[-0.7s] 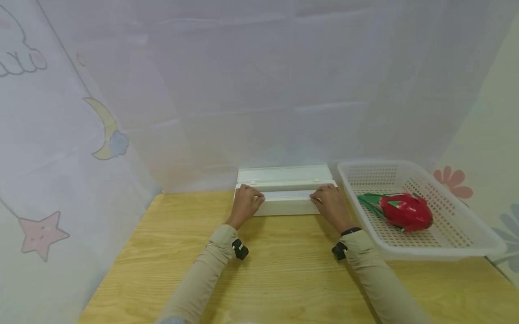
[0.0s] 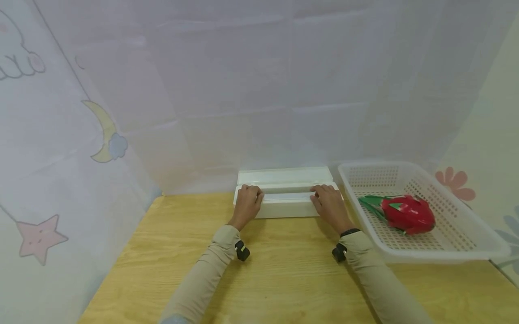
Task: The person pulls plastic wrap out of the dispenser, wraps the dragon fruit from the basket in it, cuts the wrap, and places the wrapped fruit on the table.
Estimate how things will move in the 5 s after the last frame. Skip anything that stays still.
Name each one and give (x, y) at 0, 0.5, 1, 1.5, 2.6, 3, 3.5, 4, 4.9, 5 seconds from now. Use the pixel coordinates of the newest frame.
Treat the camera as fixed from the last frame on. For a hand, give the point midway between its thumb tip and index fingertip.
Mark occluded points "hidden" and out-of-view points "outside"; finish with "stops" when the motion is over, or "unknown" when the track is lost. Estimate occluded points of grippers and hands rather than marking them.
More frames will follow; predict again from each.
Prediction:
left hand: (269, 195) (268, 193) (268, 193) (269, 195) (261, 194) (260, 192) (259, 191) (258, 189) (256, 185) (256, 185)
right hand: (317, 195) (318, 195) (321, 196) (324, 195) (326, 190) (327, 189) (328, 188) (330, 186) (333, 183) (334, 183)

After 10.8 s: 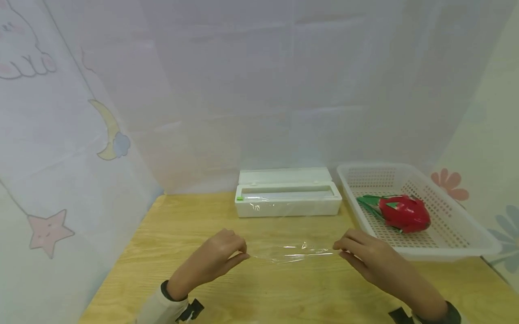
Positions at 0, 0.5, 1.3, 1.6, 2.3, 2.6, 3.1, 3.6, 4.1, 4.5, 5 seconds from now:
clear plastic wrap sheet: (290, 233) (291, 244) (291, 248) stops
left hand: (251, 260) (259, 283) (256, 294) (257, 299) (255, 298) (255, 299) (254, 300) (260, 280) (257, 253) (254, 243) (253, 236)
right hand: (344, 255) (340, 281) (345, 295) (343, 301) (339, 298) (339, 299) (339, 298) (345, 277) (363, 259) (374, 250) (383, 242)

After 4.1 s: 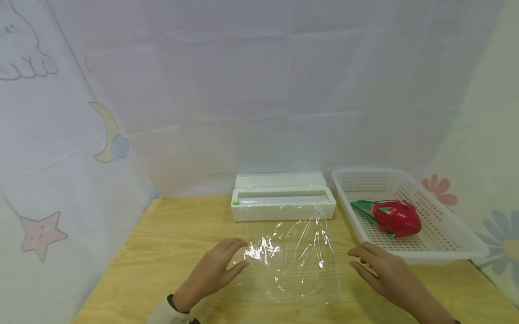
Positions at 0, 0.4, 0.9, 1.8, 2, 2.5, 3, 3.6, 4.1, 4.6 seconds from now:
left hand: (253, 257) (250, 246) (249, 239) (242, 227) (241, 223) (238, 216) (236, 211) (236, 207) (239, 205) (244, 203)
right hand: (356, 262) (367, 253) (376, 245) (385, 235) (390, 233) (405, 223) (408, 214) (415, 213) stops

